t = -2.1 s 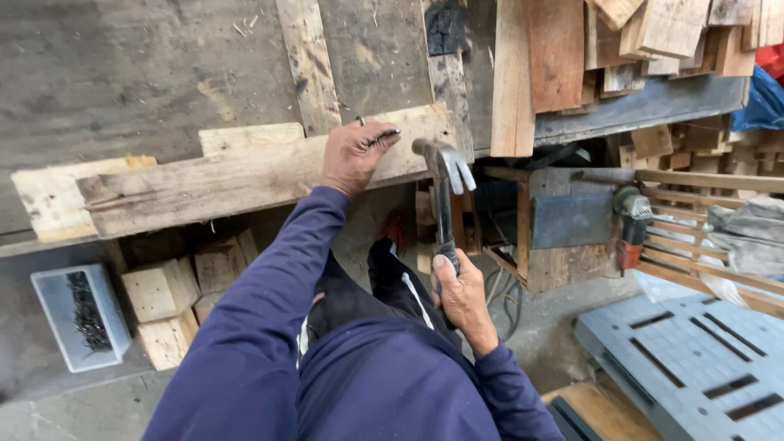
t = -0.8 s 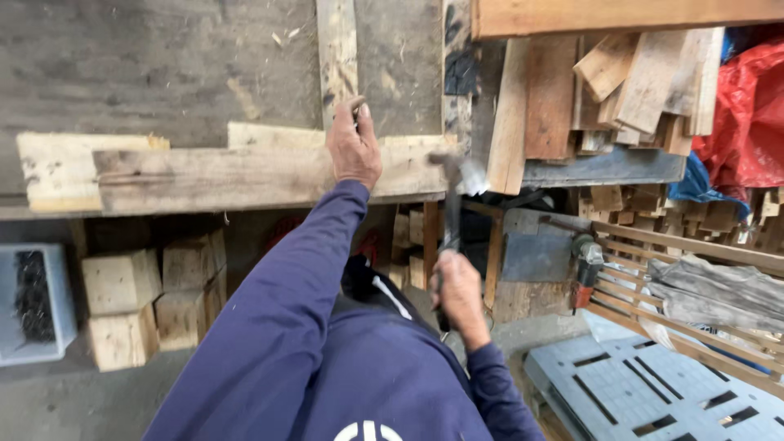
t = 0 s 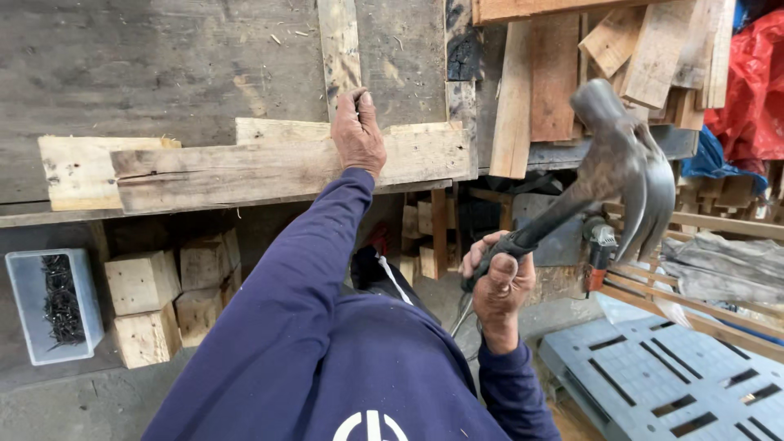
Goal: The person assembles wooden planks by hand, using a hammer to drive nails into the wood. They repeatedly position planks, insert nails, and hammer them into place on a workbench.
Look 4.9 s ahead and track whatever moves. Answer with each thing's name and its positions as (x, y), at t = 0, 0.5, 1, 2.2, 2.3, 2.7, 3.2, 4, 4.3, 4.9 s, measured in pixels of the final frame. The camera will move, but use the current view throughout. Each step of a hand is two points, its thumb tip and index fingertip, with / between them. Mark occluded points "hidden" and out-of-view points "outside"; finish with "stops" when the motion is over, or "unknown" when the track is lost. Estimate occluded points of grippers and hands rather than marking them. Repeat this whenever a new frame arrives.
claw hammer with black handle: (557, 214) (437, 203) (418, 49) (388, 34) stops
long cracked wooden plank: (292, 170) (292, 170) (292, 170) (288, 145) (298, 145) (304, 133) (293, 135) (293, 132) (292, 125) (291, 122)
pale wooden block: (283, 134) (283, 134) (283, 134) (283, 134) (288, 123) (270, 48) stops
pale wooden block: (88, 169) (88, 169) (88, 169) (88, 169) (88, 169) (88, 169) (92, 127) (161, 110) (161, 101) (164, 96)
bunch of dark nails: (359, 96) hidden hidden (119, 177) (127, 175) (111, 159) (96, 157) (73, 154) stops
left hand: (366, 78)/(365, 76) (344, 62)/(347, 57) (247, 184)/(260, 196) (139, 169)/(98, 127) (147, 168)/(105, 126) (130, 144)/(102, 115) (127, 172)/(82, 97) (91, 140)/(85, 138) (89, 131)/(92, 126) (88, 129)/(94, 135)
right hand: (496, 258)/(485, 242) (422, 232)/(414, 249) (430, 85)/(446, 63) (186, 181)/(185, 151) (221, 165)/(222, 143) (161, 150)/(157, 86) (87, 144)/(83, 98) (140, 160)/(131, 98) (150, 158)/(97, 137) (144, 154)/(131, 138)

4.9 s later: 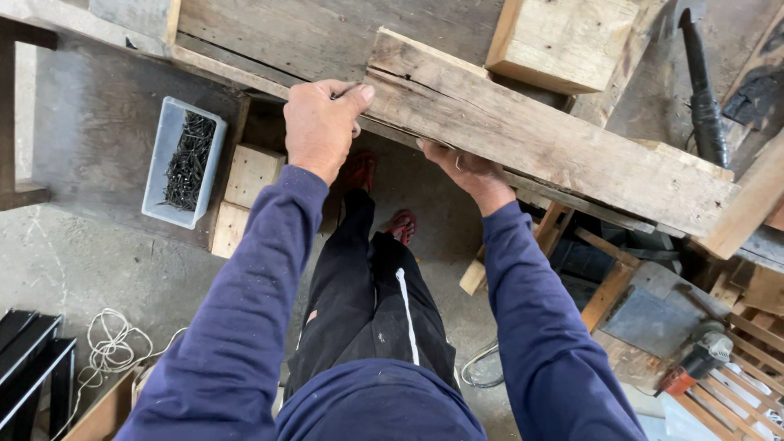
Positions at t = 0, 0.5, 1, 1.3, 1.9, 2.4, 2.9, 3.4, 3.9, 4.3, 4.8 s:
claw hammer with black handle: (699, 83) (699, 83) (699, 83) (699, 83) (699, 83) (733, 75) outside (476, 227) (458, 236) (481, 254) (452, 234)
bunch of dark nails: (341, 90) (343, 92) (324, 130) (425, 118) (693, 133) (531, 64) (412, 61) (389, 86) (410, 121) (412, 124) hidden
left hand: (377, 74)/(368, 78) (380, 78)/(367, 76) (304, 64)/(347, 85) (403, 54)/(448, 68) (698, 106)/(686, 133) (567, 62)/(560, 57) (449, 61)/(436, 52) (423, 97)/(420, 83) (430, 132)/(436, 118) (427, 133)/(439, 117) (425, 137)/(436, 124)
right hand: (396, 119)/(403, 100) (403, 130)/(415, 80) (403, 178)/(407, 155) (452, 133)/(457, 122) (734, 121)/(721, 123) (772, 99)/outside outside (445, 279)/(438, 276) (429, 281)/(430, 289) (432, 309)/(438, 300) (429, 295)/(433, 298)

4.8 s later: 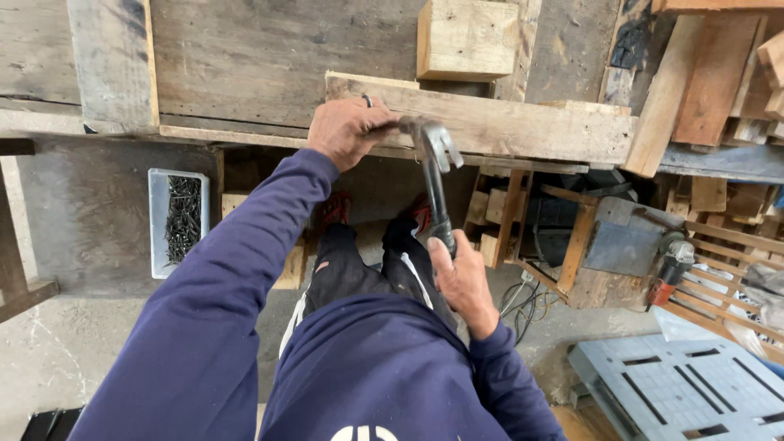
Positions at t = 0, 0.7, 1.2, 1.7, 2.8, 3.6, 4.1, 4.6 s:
claw hammer with black handle: (437, 202) (440, 200) (448, 194) (444, 209) (388, 213) (450, 186) (465, 187) (452, 194)
left hand: (400, 130)/(405, 119) (337, 102)/(326, 100) (345, 91)/(325, 98) (339, 100)/(325, 102) (337, 98)/(325, 99) (342, 99)/(314, 102) (297, 45)/(292, 67) (291, 62)/(278, 77)
right hand: (434, 245)/(437, 249) (426, 233)/(426, 243) (440, 235)/(445, 242) (463, 237)/(472, 213) (429, 216)/(432, 192) (444, 225)/(447, 232) (465, 230)/(461, 236) (452, 223)/(454, 233)

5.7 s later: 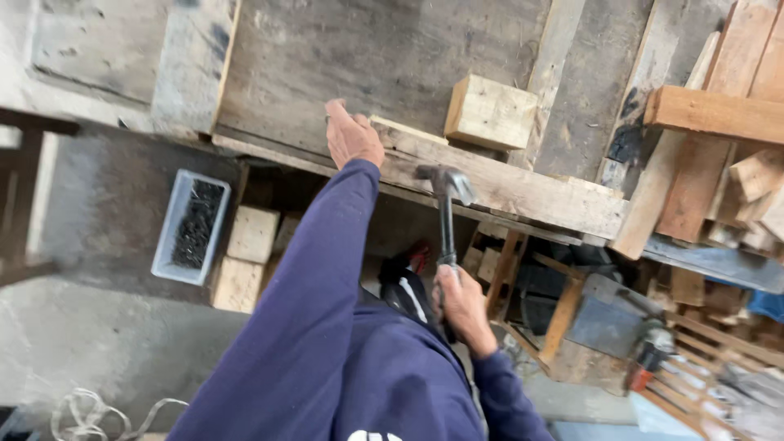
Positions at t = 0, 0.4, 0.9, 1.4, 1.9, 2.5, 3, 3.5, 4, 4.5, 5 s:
claw hammer with black handle: (446, 233) (428, 228) (444, 221) (442, 226) (445, 211) (444, 194) (455, 190) (442, 198) (429, 197) (409, 218) (598, 170)
bunch of dark nails: hidden (343, 132) (360, 143) (367, 132) (379, 134) hidden hidden hidden hidden hidden hidden
left hand: (355, 102)/(338, 90) (339, 90)/(342, 89) (348, 124)/(354, 125) (386, 114)/(381, 109) (392, 127)/(389, 115) (333, 115)/(328, 119) (329, 115)/(326, 121) (326, 117)/(323, 122) (325, 120)/(324, 125) (351, 102)/(341, 106) (481, 199)/(468, 219)
right hand: (440, 264)/(435, 279) (419, 250)/(418, 261) (438, 244)/(440, 253) (437, 250)/(440, 258) (436, 239)/(439, 240) (444, 214)/(444, 223) (442, 209)/(441, 223) (443, 210)/(443, 219) (423, 223)/(429, 232) (424, 250)/(421, 258) (632, 215)/(642, 213)

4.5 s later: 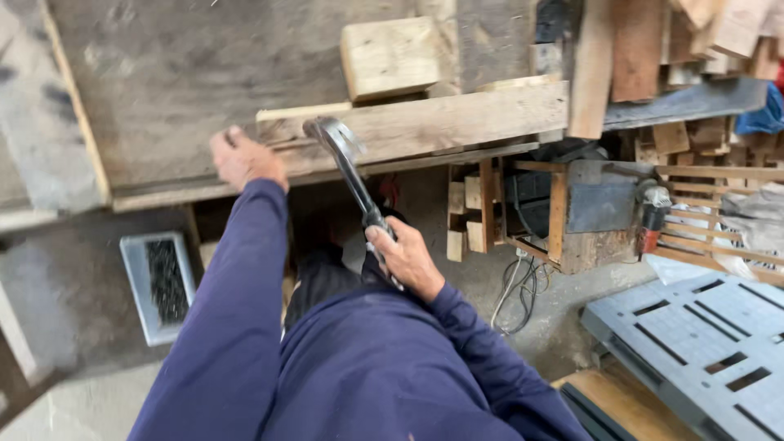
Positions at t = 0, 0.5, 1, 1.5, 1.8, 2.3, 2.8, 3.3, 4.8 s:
claw hammer with black handle: (358, 190) (536, 56) stops
pale wooden block: (391, 58) (391, 58) (391, 58) (391, 58) (393, 50) (392, 89) (404, 89) (406, 93) (401, 100)
pale wooden block: (304, 113) (304, 113) (306, 108) (306, 102) (304, 104) (285, 97) (285, 105) stops
pale wooden block: (519, 82) (519, 82) (519, 79) (536, 79) (547, 79) (524, 79) (507, 93) stops
left hand: (219, 106)/(216, 113) (406, 148)/(404, 173) (420, 123)/(418, 148) (408, 131)/(403, 158) (404, 119)/(403, 148) (390, 120)/(388, 144) (408, 148)/(369, 169) (392, 142)/(398, 125) (399, 148)/(386, 141)
right hand: (371, 224)/(374, 232) (569, 97)/(581, 90) (553, 80)/(558, 51) (514, 109)/(514, 72) (395, 9)/outside (395, 60)/(379, 47) (444, 164)/(440, 155) (415, 133)/(421, 100) (423, 164)/(439, 137)

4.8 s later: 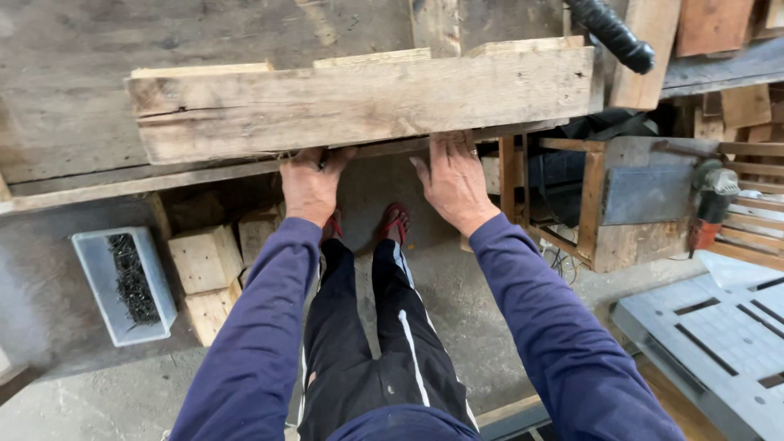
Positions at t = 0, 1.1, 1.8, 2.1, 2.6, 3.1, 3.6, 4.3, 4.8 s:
long cracked wooden plank: (368, 103) (368, 103) (368, 103) (368, 103) (364, 107) (368, 103) (370, 101) (386, 99) outside
pale wooden block: (371, 59) (372, 59) (372, 59) (372, 59) (372, 59) (372, 59) (387, 59) (381, 50) outside
pale wooden block: (201, 70) (201, 70) (201, 70) (201, 70) (191, 73) (195, 73) (197, 69) (195, 64) outside
pale wooden block: (527, 45) (527, 45) (527, 45) (527, 45) (523, 48) (526, 46) (525, 48) (531, 37) outside
left hand: (363, 127)/(347, 118) (306, 158)/(293, 156) (269, 158)/(183, 49) (264, 172)/(217, 56) (262, 164)/(218, 62) (280, 178)/(229, 52) (339, 118)/(334, 23) (338, 107)/(321, 39) outside
right hand: (403, 148)/(424, 110) (387, 186)/(401, 132) (242, 182)/(261, 116) (246, 178)/(262, 122) (487, 97)/(454, 108) (475, 92)/(456, 105) (404, 124)/(420, 112) (446, 75)/(425, 93) outside

